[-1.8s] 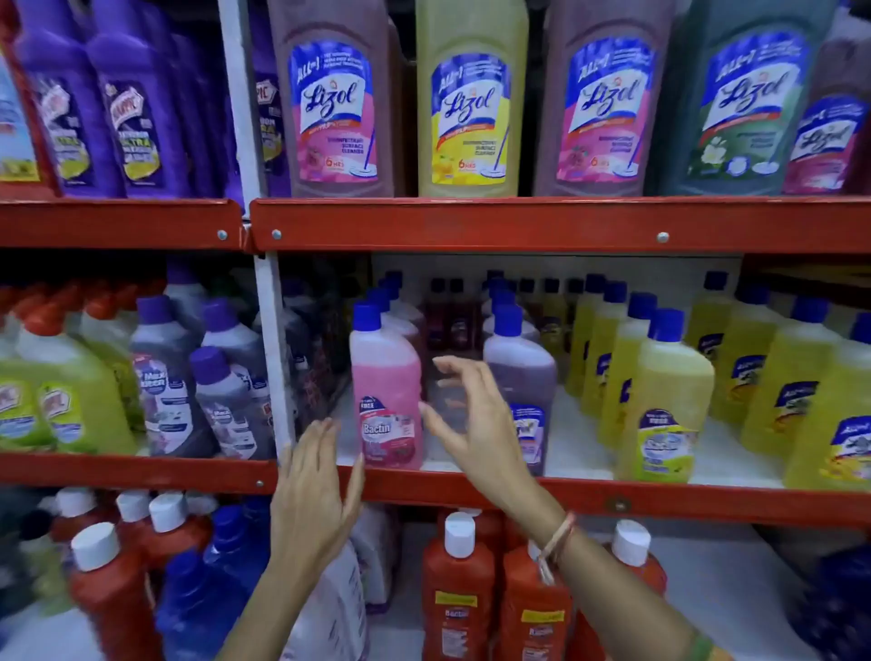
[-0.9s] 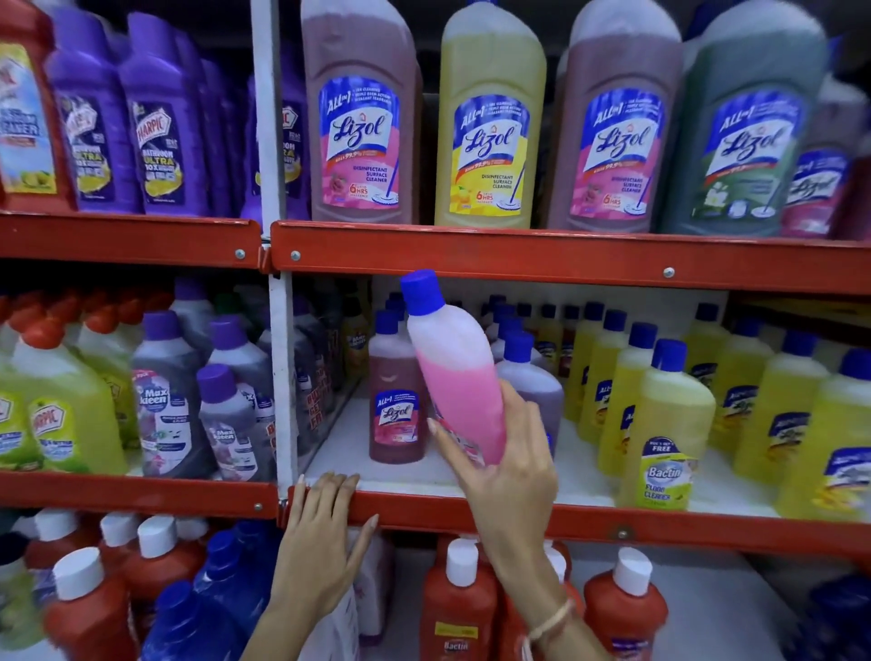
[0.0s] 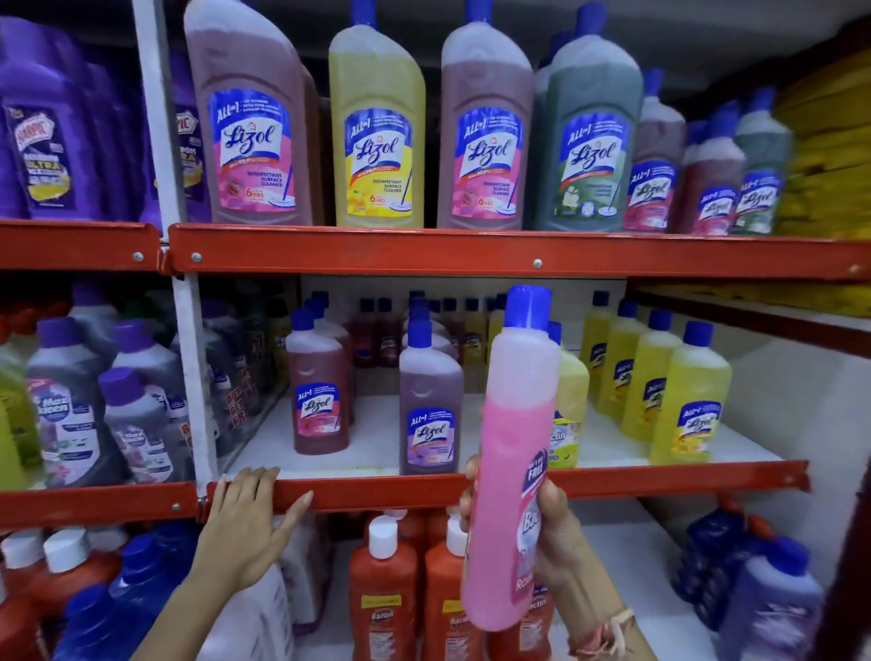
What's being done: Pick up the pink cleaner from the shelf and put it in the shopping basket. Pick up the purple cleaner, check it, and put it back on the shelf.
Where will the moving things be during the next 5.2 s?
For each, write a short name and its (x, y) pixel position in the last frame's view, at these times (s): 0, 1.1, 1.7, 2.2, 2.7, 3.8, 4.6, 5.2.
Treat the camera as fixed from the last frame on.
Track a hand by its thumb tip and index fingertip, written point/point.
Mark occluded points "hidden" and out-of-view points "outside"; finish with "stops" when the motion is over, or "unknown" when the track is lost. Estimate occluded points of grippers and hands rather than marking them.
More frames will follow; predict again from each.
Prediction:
pink Bactin cleaner bottle: (513, 461) outside outside outside outside hidden hidden hidden
purple Lizol cleaner bottle: (430, 402) (430, 402) (430, 402) (430, 402) (430, 402) (439, 359) (463, 409) (442, 381)
left hand: (307, 495)/(277, 474) outside outside outside (434, 568)/(434, 541) (400, 489)/(393, 461) (388, 520)/(384, 470) (406, 493)/(394, 470)
right hand: (467, 464)/(406, 459) outside outside outside (484, 566)/(482, 540) (431, 392)/(467, 364) (478, 431)/(449, 402) (433, 401)/(439, 371)

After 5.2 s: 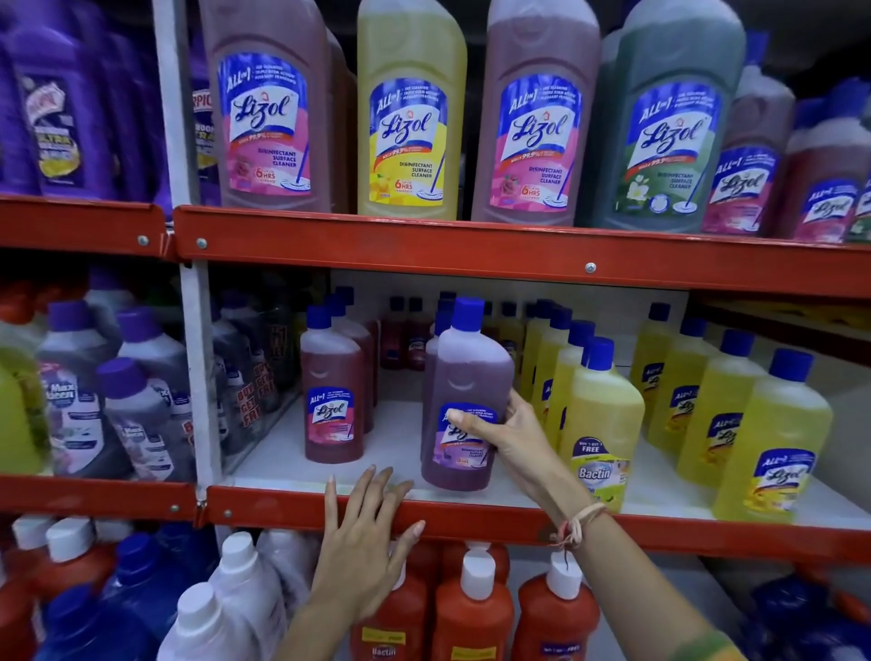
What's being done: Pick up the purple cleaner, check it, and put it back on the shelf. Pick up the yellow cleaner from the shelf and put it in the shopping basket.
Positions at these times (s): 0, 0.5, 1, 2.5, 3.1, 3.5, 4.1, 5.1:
purple Lizol cleaner bottle: (465, 399) (453, 420) stops
yellow Bactin cleaner bottle: (597, 432) (597, 432) (597, 432) (646, 416) (716, 467) (734, 483) (680, 578) outside
left hand: (417, 522)/(408, 492) (417, 520)/(407, 492) (414, 522)/(407, 486) (552, 532)/(541, 507) (572, 527)/(536, 502) (560, 478)/(547, 461) (719, 573)/(672, 499) outside
right hand: (454, 423)/(464, 386) (439, 443)/(452, 412) (459, 460)/(483, 421) (605, 448)/(663, 407) (735, 512)/(622, 461) (735, 574)/(655, 491) outside/(629, 573) outside

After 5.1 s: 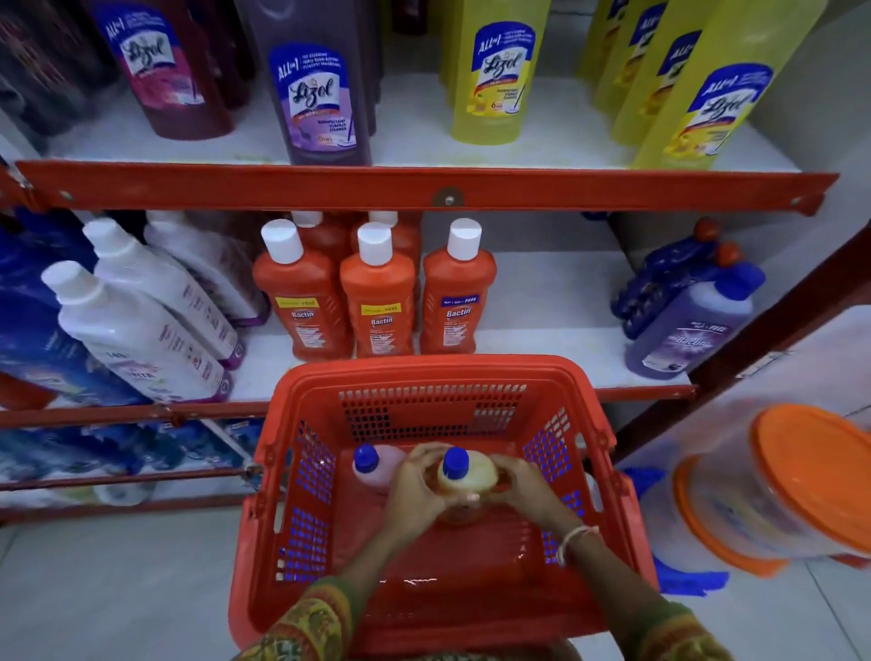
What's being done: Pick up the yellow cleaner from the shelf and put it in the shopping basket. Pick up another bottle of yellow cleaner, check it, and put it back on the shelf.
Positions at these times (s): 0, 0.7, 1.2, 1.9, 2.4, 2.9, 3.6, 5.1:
yellow Bactin cleaner bottle: (465, 478) (458, 507) (463, 514) hidden hidden hidden hidden hidden
yellow Lizol cleaner bottle: (724, 75) (724, 75) (724, 75) (724, 75) (727, 68) outside (770, 8) (722, 62)
left hand: (482, 504)/(463, 456) (461, 540)/(452, 485) (421, 478)/(435, 444) (472, 143)/(459, 115) (472, 186)/(459, 169) (492, 199)/(471, 153) (495, 199)/(470, 162) (489, 200)/(471, 162)
right hand: (476, 509)/(477, 470) (475, 532)/(469, 495) (484, 467)/(475, 424) (721, 79)/(750, 64) (698, 74)/(746, 54) outside outside (706, 59)/(732, 15)

